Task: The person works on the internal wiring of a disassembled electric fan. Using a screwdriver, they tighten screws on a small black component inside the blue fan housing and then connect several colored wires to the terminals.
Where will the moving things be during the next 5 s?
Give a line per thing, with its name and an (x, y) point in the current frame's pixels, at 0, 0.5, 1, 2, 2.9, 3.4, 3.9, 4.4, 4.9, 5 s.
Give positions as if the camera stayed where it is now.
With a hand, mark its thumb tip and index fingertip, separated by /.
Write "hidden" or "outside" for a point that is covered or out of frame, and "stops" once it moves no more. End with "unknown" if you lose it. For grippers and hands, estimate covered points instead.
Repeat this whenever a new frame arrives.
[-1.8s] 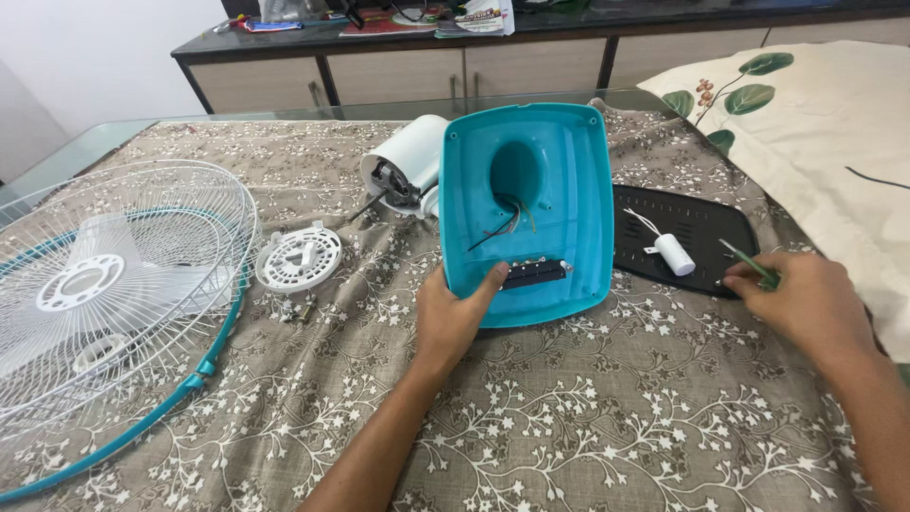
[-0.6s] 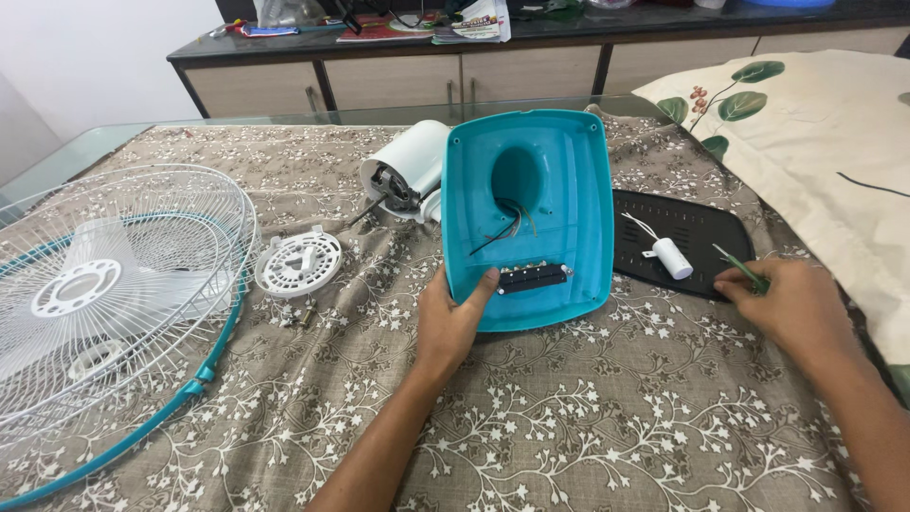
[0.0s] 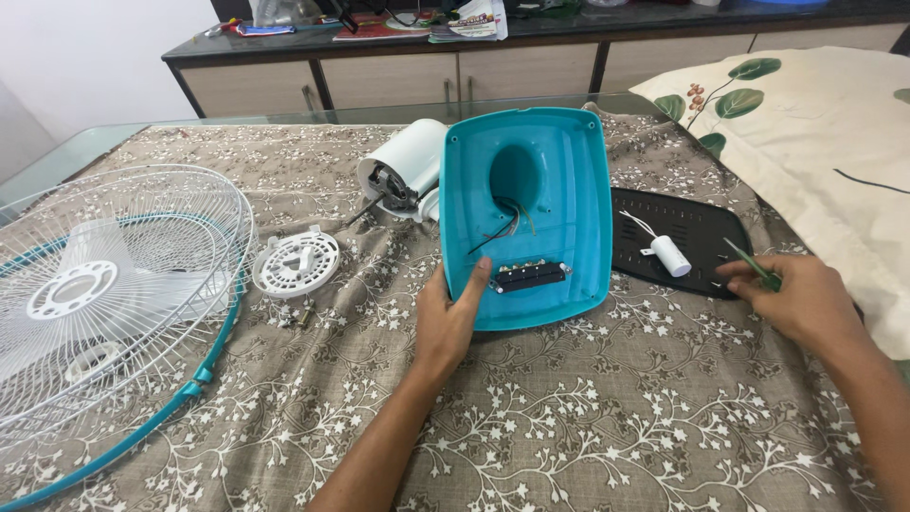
green-handled screwdriver: (756, 266) (743, 262) (656, 282) (536, 281) (540, 272) (532, 279) (535, 279) (552, 285) (552, 301) (549, 301)
left hand: (485, 262)/(481, 267) (468, 262)/(468, 252) (488, 284)/(474, 254) (487, 286)/(478, 245) (493, 285)/(481, 244) (494, 285)/(483, 242) (497, 288)/(487, 252) (501, 289)/(487, 252) (497, 288)/(483, 245) (497, 288)/(483, 243)
right hand: (733, 291)/(727, 273) (717, 280)/(720, 268) (627, 289)/(619, 269) (507, 288)/(506, 275) (507, 283)/(506, 268) (506, 287)/(504, 273) (507, 286)/(507, 273) (537, 299)/(553, 269) (546, 310)/(550, 294) (541, 308)/(544, 292)

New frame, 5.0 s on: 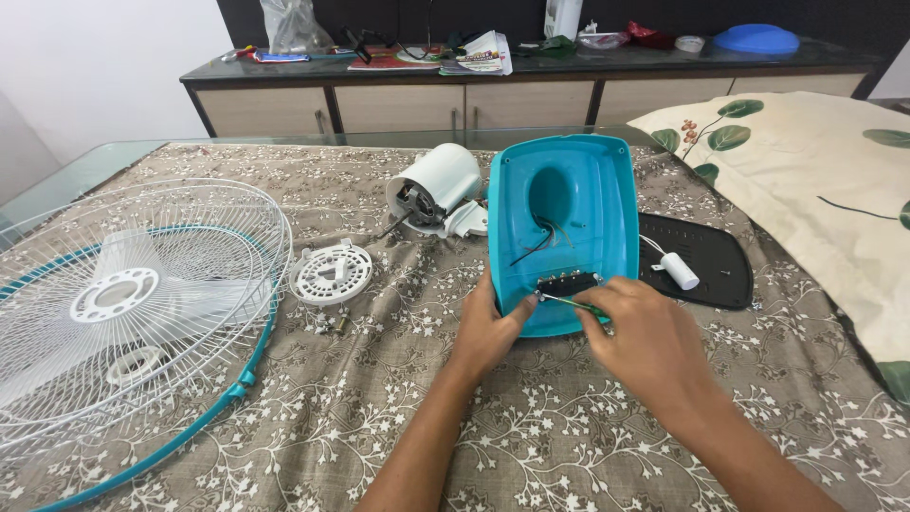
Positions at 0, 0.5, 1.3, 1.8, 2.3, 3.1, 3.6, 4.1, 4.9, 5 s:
green-handled screwdriver: (586, 309) (578, 301) (570, 299) (561, 300) (570, 306) (550, 300) (563, 297) (554, 299) (569, 298) (569, 299)
right hand: (580, 314)/(581, 300) (578, 311)/(576, 299) (577, 310)/(573, 299) (562, 313)/(575, 312) (562, 311)/(581, 300) (551, 301)/(580, 308) (577, 315)/(575, 296) (563, 305)/(593, 325) (573, 314)/(582, 300) (572, 311)/(587, 306)

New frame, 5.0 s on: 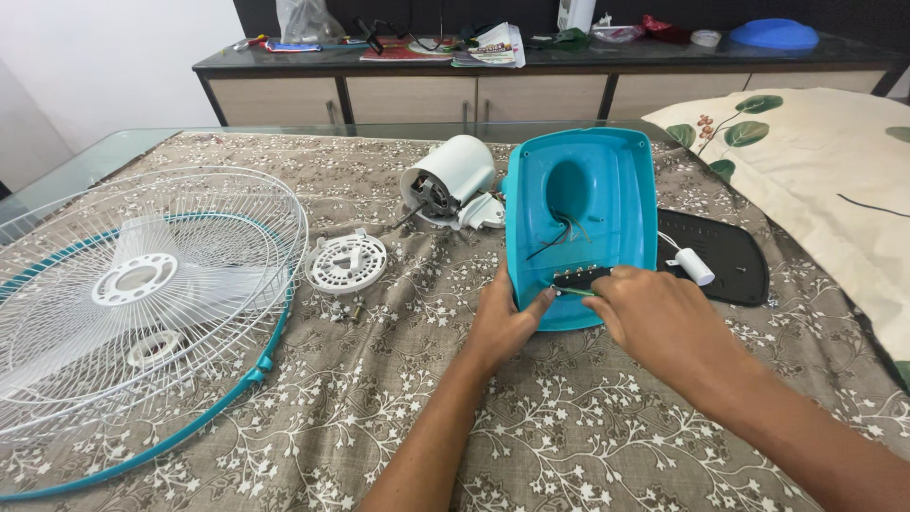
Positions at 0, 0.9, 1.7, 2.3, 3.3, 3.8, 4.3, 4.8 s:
green-handled screwdriver: (586, 293) (573, 295) (569, 294) (583, 307) (565, 292) (569, 295) (561, 295) (572, 300)
right hand: (589, 305)/(604, 300) (582, 311)/(599, 307) (579, 315)/(590, 304) (576, 317)/(592, 295) (572, 290)/(588, 309) (604, 313)/(587, 291) (582, 317)/(586, 315) (570, 300)/(577, 316)

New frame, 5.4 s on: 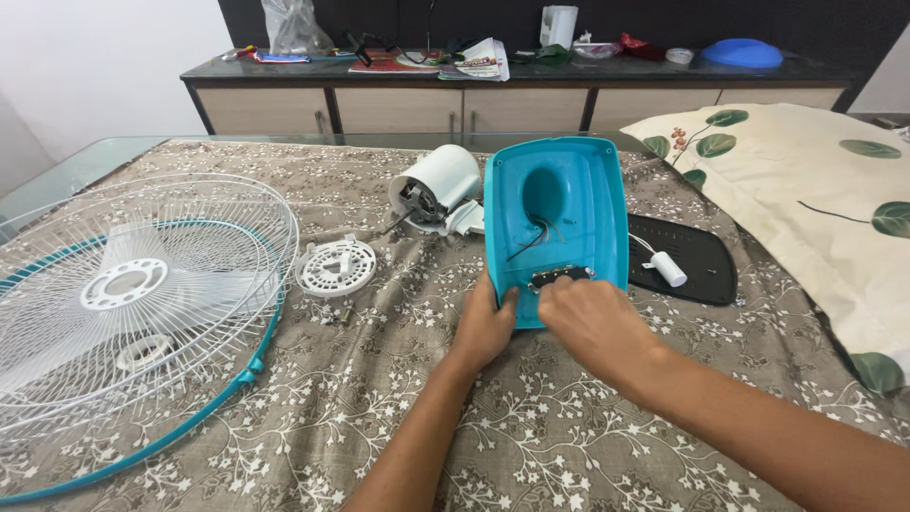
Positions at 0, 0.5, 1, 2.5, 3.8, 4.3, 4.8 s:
green-handled screwdriver: (539, 292) (541, 291) (588, 316) (582, 401) stops
left hand: (515, 290)/(507, 254) (512, 291)/(508, 261) (510, 286)/(497, 253) (541, 263)/(530, 257) (532, 259)/(523, 241) (567, 273)/(573, 255) (562, 268)/(564, 252)
right hand: (568, 312)/(566, 305) (545, 293)/(564, 308) (579, 324)/(585, 315) (572, 267)/(573, 255) (582, 272)/(588, 264) (572, 285)/(577, 271) (585, 267)/(589, 252)

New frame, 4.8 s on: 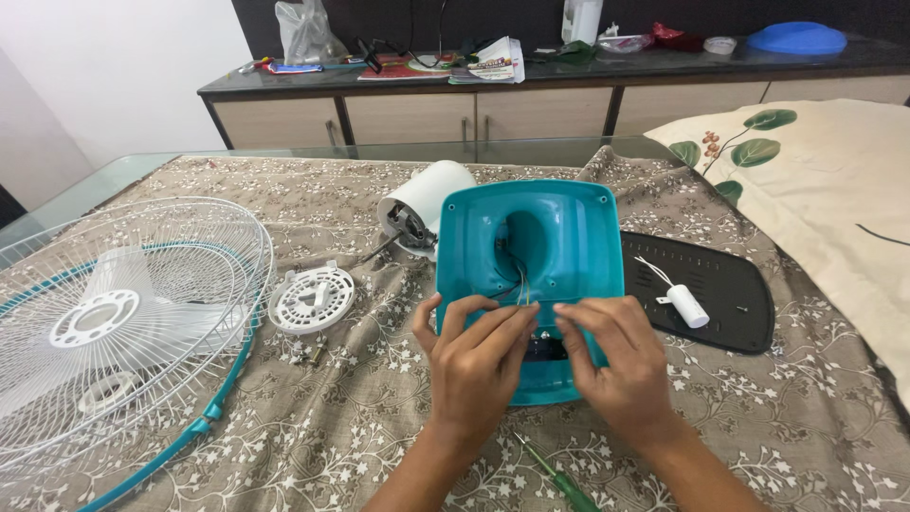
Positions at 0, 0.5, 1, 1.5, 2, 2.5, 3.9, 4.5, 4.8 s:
yellow wire: (528, 290) (533, 289) (534, 286) (547, 280) stops
left hand: (532, 328)/(534, 309) (546, 334)/(544, 309) (546, 334)/(545, 298) (538, 337)/(531, 327) (527, 328)/(523, 305) (531, 333)/(523, 328) (532, 337)/(526, 335) stops
right hand: (563, 324)/(565, 309) (540, 336)/(550, 316) (544, 337)/(549, 317) (552, 329)/(553, 316) (553, 330)/(550, 311) (547, 337)/(546, 320) (547, 335)/(559, 333) (561, 342)/(545, 319) (555, 339)/(548, 322)

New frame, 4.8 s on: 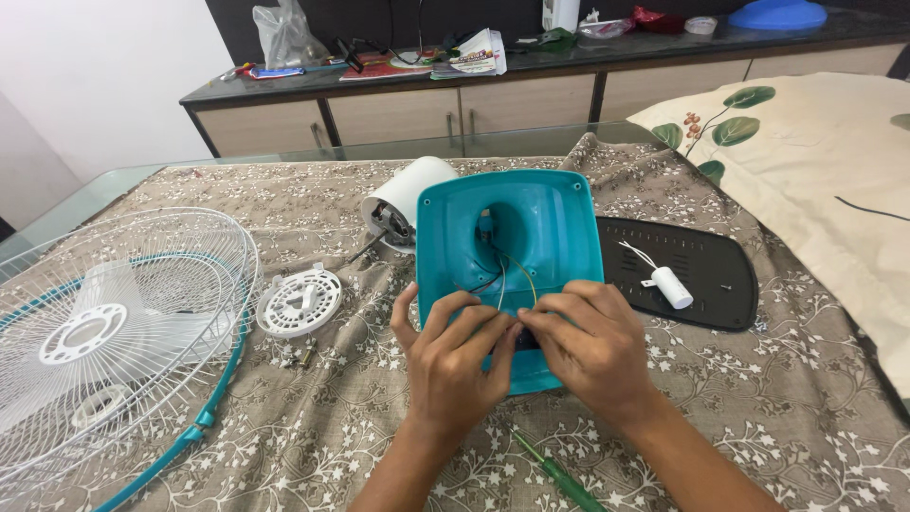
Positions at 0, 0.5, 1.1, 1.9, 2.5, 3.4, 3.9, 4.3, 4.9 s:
left hand: (513, 330)/(508, 324) (515, 330)/(508, 326) (502, 338)/(500, 331) (528, 339)/(513, 311) (522, 326)/(515, 324) (534, 336)/(515, 323) (520, 327)/(515, 325) (516, 321)/(511, 324) (529, 328)/(518, 314)
right hand: (534, 329)/(525, 313) (528, 327)/(536, 321) (534, 324)/(530, 307) (547, 322)/(539, 304) stops

